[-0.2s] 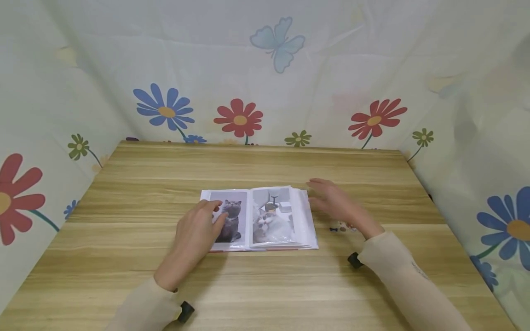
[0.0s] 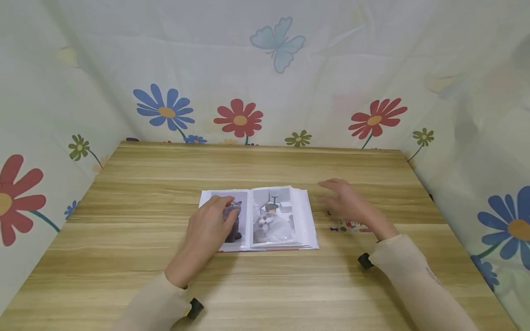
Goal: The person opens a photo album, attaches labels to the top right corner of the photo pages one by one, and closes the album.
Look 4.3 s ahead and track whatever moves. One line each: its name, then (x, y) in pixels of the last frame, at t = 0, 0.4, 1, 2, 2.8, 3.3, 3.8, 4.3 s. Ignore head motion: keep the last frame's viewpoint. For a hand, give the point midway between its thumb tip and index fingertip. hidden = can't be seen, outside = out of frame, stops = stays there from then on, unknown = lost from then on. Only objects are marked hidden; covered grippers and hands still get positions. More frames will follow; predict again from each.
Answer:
left hand: (231, 205) (255, 204) (290, 211) (321, 211) (327, 213) stops
right hand: (313, 190) (329, 194) (339, 201) (337, 204) (337, 205) (338, 206) stops

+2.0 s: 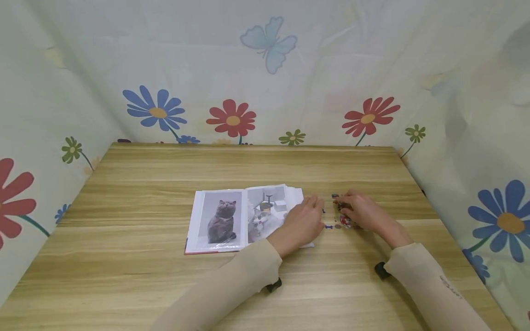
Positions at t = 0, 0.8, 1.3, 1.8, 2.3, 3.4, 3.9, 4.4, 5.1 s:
small brown and yellow sticker: hidden hidden hidden (341, 207) (342, 206) (349, 209) (356, 208) (346, 213) (345, 205)
right hand: (331, 203) (332, 204) (333, 206) (333, 205) (336, 207) (344, 208) (353, 206) (343, 209) (342, 202)

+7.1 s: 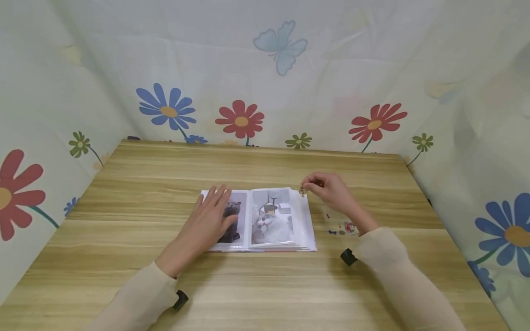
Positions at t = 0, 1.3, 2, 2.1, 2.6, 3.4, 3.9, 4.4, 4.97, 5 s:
small brown and yellow sticker: (302, 191) (250, 188) (241, 192) stops
left hand: (229, 202) (211, 209) unknown
right hand: (297, 186) (245, 184) (237, 186) (236, 187) (237, 189) (237, 191) (237, 191) (237, 182) (231, 214) (231, 214)

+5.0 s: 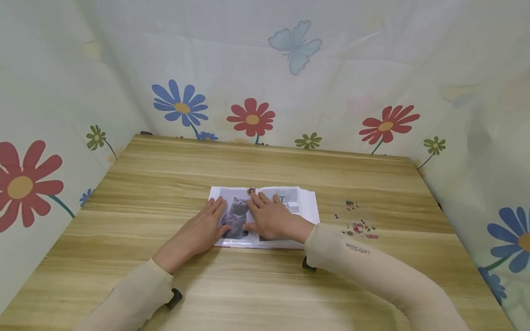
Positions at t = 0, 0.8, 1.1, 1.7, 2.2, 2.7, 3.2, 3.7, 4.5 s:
right hand: (241, 211) (240, 205) (241, 203) (245, 189) (238, 203) (241, 203) (245, 197) (244, 192) unknown

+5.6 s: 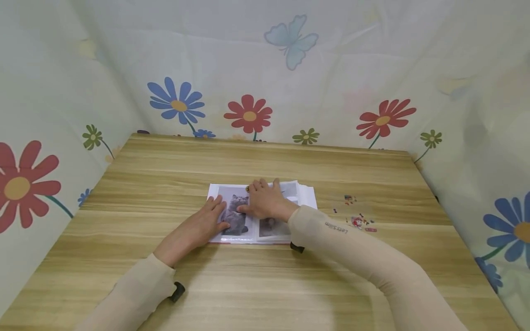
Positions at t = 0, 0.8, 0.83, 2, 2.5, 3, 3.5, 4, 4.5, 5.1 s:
right hand: (240, 196) (237, 201) (237, 201) (244, 198) (253, 191) (271, 181) (296, 179) (319, 189) (333, 203) (346, 214)

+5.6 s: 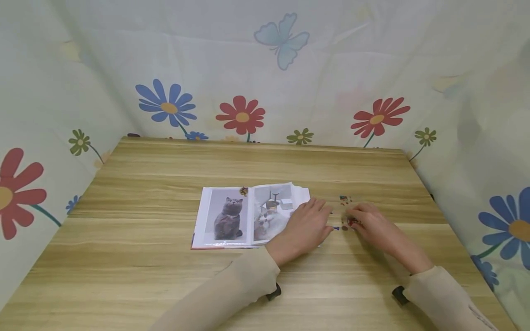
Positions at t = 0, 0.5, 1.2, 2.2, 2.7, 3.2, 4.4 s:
small red and white sticker: (351, 222) (351, 222) (351, 222) (353, 224) (358, 228) (366, 231) (365, 228)
right hand: (342, 217) (342, 218) (343, 221) (347, 223) (350, 230) (356, 234) (356, 224)

